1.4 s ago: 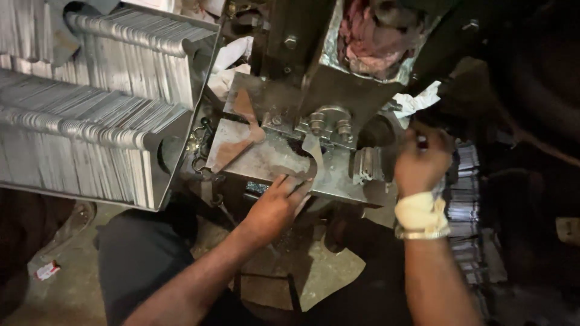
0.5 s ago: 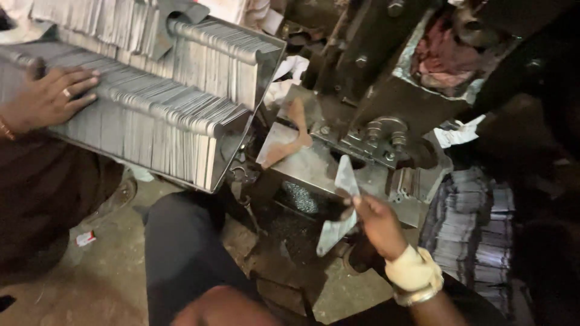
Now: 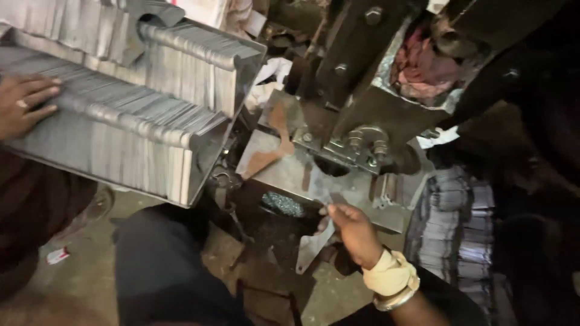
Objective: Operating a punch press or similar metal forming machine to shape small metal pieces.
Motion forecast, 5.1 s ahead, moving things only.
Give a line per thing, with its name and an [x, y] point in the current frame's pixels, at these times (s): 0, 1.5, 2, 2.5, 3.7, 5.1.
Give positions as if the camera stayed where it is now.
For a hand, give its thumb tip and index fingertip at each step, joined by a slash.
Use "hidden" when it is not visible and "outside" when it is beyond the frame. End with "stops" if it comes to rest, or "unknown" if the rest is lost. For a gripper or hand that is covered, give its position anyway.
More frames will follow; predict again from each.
notched flat metal plate: [324, 217] [334, 198] [341, 218] [418, 177] hidden hidden
left hand: [43, 100]/[54, 88] [266, 174]/[264, 155] [270, 165]/[269, 156] [279, 190]/[279, 178] [398, 196]/[409, 144] [377, 156]/[373, 151]
right hand: [333, 205]/[323, 212] [344, 182]/[335, 189] [351, 207]/[342, 212] [432, 165]/[433, 165] [424, 158]/[411, 153] [394, 181]/[394, 154]

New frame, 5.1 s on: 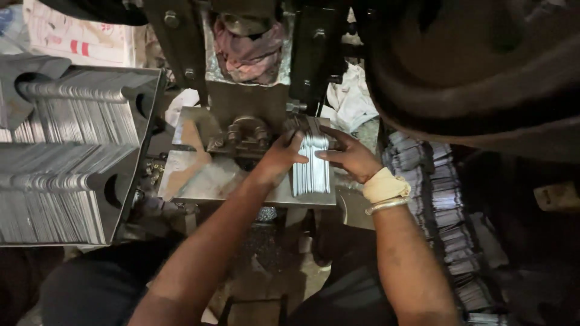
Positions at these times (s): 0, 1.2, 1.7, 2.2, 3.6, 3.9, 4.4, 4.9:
left hand: [303, 137]/[304, 133] [308, 155]/[300, 134] [314, 142]/[317, 140] [310, 140]/[313, 139] [311, 145]/[313, 141] [307, 153]/[304, 135] [310, 150]/[312, 145] [308, 153]/[297, 133]

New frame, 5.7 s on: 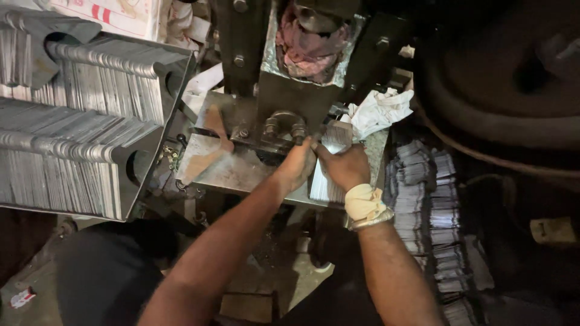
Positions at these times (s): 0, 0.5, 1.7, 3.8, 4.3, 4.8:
stack of punched metal plates: [331, 163] [327, 164] [348, 174] outside outside hidden
left hand: [309, 137]/[321, 137] [284, 274]/[304, 235] [275, 248]/[274, 248] unknown
right hand: [314, 147]/[343, 147] [313, 149]/[350, 152] [335, 152]/[357, 156] outside outside outside

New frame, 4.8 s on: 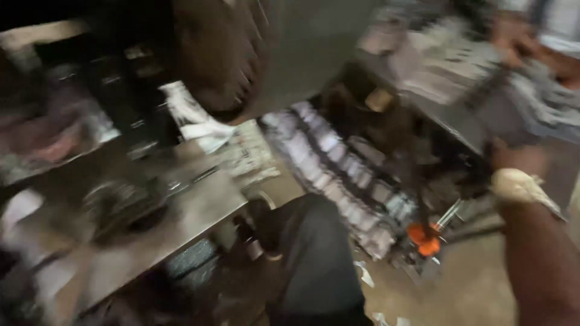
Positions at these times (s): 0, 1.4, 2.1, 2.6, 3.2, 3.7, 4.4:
thick bundle of metal blanks: hidden outside outside outside [128, 307] [152, 308] [61, 278]
right hand: [488, 144]/[516, 159] [252, 325]/[242, 306] [248, 318]/[235, 300] outside outside outside outside/[171, 319]

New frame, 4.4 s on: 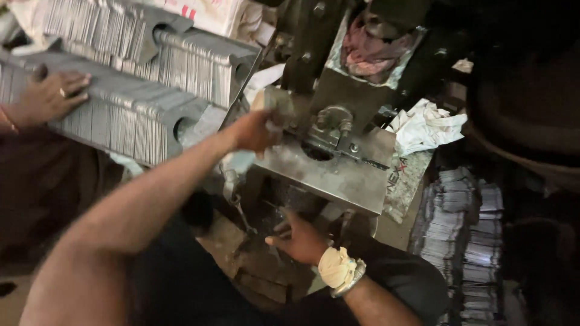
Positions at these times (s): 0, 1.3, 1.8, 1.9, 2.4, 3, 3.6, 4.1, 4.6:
small bundle of metal blanks: hidden [178, 124] [177, 115] [178, 112] [186, 120] [180, 140] [250, 102] [270, 103] [264, 114]
left hand: [273, 142]/[277, 127] [176, 123]/[161, 108] [185, 132]/[178, 116] [187, 130]/[183, 114] [190, 126]/[178, 107] [192, 144]/[190, 124] [254, 127]/[249, 93] [278, 125]/[280, 91] [250, 112]/[240, 112]
right hand: [268, 243]/[282, 207] [288, 262]/[287, 233] [290, 261]/[291, 233] [289, 260]/[292, 232] [291, 262]/[293, 236] [290, 262]/[292, 235] [291, 262]/[293, 232] [293, 264]/[295, 236] [294, 265]/[298, 235]

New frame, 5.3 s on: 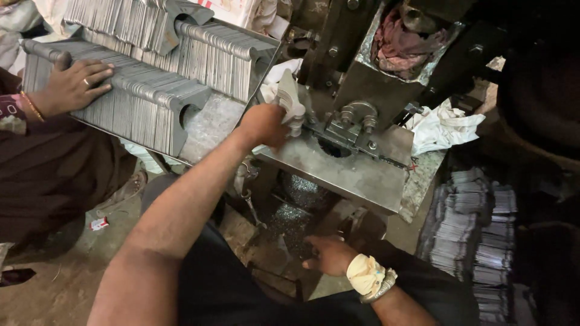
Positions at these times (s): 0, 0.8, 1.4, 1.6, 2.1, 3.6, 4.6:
notched flat metal plate: hidden [334, 167] [341, 163] [340, 160] [342, 159] [340, 176] [387, 161]
notched flat metal plate: hidden hidden hidden hidden hidden [322, 141] [348, 161]
left hand: [286, 133]/[279, 124] [315, 187]/[324, 175] [331, 191]/[337, 179] [331, 190]/[337, 179] [333, 191]/[338, 177] [302, 164]/[309, 153] [334, 189]/[341, 172]
right hand: [306, 267]/[307, 238] [312, 263]/[313, 234] [334, 219]/[338, 205] [355, 182]/[353, 173] [342, 191]/[339, 170] [353, 164]/[347, 168] [401, 160]/[406, 158]

